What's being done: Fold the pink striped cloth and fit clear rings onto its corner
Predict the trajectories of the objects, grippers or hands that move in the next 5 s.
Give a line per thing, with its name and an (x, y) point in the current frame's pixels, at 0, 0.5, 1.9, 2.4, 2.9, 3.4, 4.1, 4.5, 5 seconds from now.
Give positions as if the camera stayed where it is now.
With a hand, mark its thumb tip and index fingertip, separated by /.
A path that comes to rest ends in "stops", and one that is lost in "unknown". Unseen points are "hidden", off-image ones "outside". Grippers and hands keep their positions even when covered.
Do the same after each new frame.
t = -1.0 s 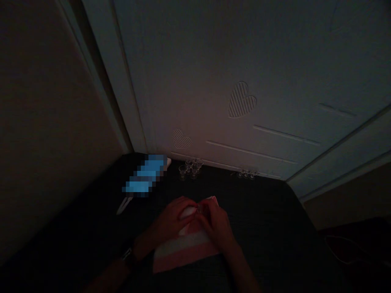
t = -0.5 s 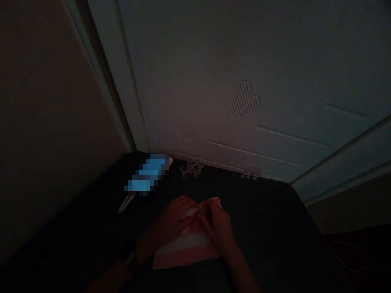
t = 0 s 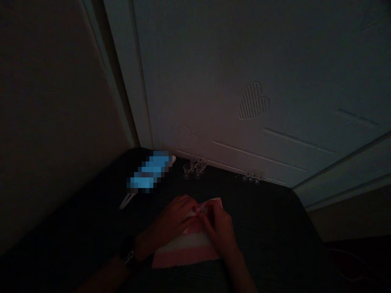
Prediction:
pink and white striped cloth: (188, 238) (189, 238) (194, 233) (193, 231) (192, 228) (188, 227) stops
left hand: (198, 218)/(198, 213) (195, 215)/(202, 214) (199, 217)/(204, 206) (194, 211)/(200, 204) (191, 205)/(195, 195) (189, 204)/(191, 196) (190, 201)/(191, 195) (190, 201)/(192, 194) (190, 207)/(197, 200)
right hand: (203, 215)/(204, 209) (203, 214)/(205, 210) (210, 210)/(211, 206) (206, 216)/(208, 208) (207, 219)/(206, 211) (206, 216)/(207, 206) (203, 216)/(209, 202) (208, 214)/(209, 204) (205, 211)/(210, 219)

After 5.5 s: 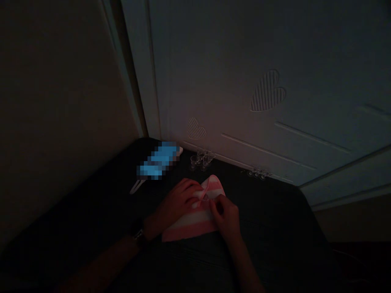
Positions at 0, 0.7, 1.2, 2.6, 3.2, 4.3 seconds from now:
left hand: (196, 199)/(205, 193) (197, 198)/(205, 193) (199, 202)/(207, 192) (204, 203)/(205, 198) (203, 204)/(209, 193) (205, 207)/(208, 195)
right hand: (212, 201)/(214, 209) (211, 201)/(214, 209) (212, 201)/(213, 205) (214, 204)/(214, 198) (217, 202)/(214, 192) (210, 208)/(211, 199)

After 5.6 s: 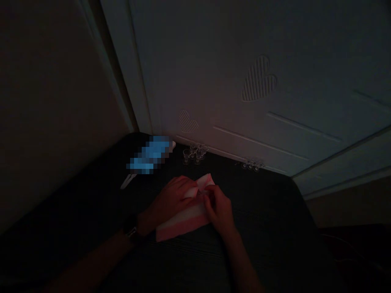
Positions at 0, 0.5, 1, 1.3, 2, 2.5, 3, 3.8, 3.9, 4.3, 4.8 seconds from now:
pink and white striped cloth: (186, 212) (187, 211) (190, 213) (190, 213) (191, 212) (194, 205) (196, 203) (198, 218) stops
clear plastic ring: (203, 192) (205, 191) (207, 193) (207, 195) (214, 194) (221, 192) (227, 194) hidden hidden hidden (228, 186)
left hand: (198, 197)/(199, 190) (197, 196)/(200, 191) (199, 201)/(204, 191) (200, 203)/(204, 193) (195, 199)/(201, 191) (186, 184)/(196, 176) (185, 182)/(190, 177) (189, 184)/(183, 197) (189, 185)/(185, 194) (194, 193)/(200, 187) (191, 191)/(197, 190)
right hand: (206, 198)/(205, 191) (208, 196)/(205, 190) (216, 189)/(213, 197) (218, 190)/(214, 201) (222, 187)/(219, 192) (226, 186)/(223, 188) (239, 185)/(237, 188) (226, 187)/(224, 189) (226, 187)/(225, 188) (228, 185)/(227, 186) (225, 187)/(223, 186)

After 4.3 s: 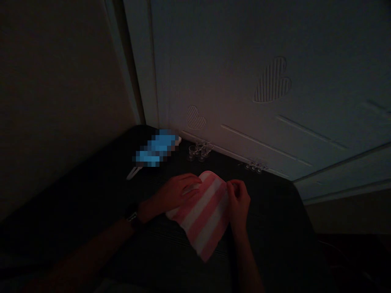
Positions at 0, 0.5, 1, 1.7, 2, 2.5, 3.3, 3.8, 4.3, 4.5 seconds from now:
pink and white striped cloth: (203, 212) (202, 214) (205, 214) (202, 219) (200, 224) (200, 223) (198, 222) (198, 220) stops
clear plastic ring: hidden (231, 185) (231, 183) (224, 186) (221, 186) (219, 189) (219, 184) (216, 183) (209, 186) (207, 187)
left hand: (197, 189)/(203, 184) (194, 187)/(200, 187) (198, 193)/(204, 190) (197, 197)/(206, 192) (195, 192)/(204, 188) (194, 190)/(203, 188) (191, 184)/(196, 185) (189, 183)/(194, 183) (191, 181)/(195, 180) (193, 180)/(195, 177)
right hand: (230, 184)/(229, 185) (227, 186)/(226, 185) (230, 185)/(226, 182) (222, 189)/(218, 183) (219, 190)/(216, 188) (219, 192)/(215, 186) (223, 187)/(221, 186) (222, 187)/(221, 187) (213, 192)/(210, 188) (212, 194)/(208, 190)

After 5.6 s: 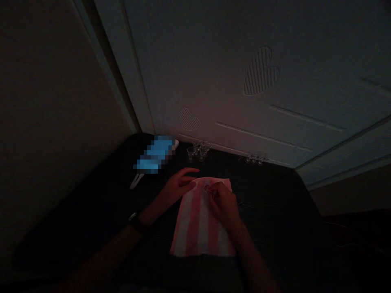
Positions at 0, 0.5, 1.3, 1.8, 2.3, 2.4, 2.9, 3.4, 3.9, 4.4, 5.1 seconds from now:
pink and white striped cloth: (204, 216) (204, 217) (204, 221) (203, 220) (202, 213) (203, 212) (201, 217) (204, 218) (204, 216) (201, 212) (200, 209)
right hand: (211, 193)/(209, 192) (212, 193)/(209, 189) (210, 192)/(213, 182) (213, 192)/(213, 184) (214, 190)/(214, 183) (214, 191)/(214, 183) (213, 193)/(212, 186) (211, 196)/(210, 187) (209, 195)/(213, 197) (214, 192)/(209, 188) (211, 191)/(212, 181)

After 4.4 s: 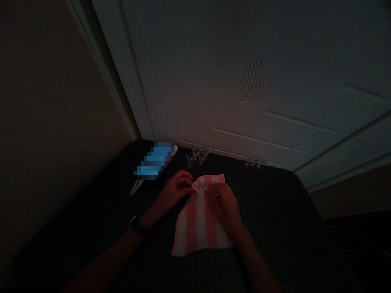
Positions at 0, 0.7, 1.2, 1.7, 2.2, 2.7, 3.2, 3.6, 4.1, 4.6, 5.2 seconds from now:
pink and white striped cloth: (202, 216) (200, 214) (200, 211) stops
right hand: (214, 196)/(209, 191) (211, 195)/(211, 184) (213, 191)/(216, 185) (212, 193)/(213, 183) (213, 193)/(214, 187) (211, 195)/(212, 185) (213, 193)/(215, 184) (212, 194)/(214, 183) (215, 194)/(213, 185) (214, 193)/(217, 181) (219, 188)/(217, 186)

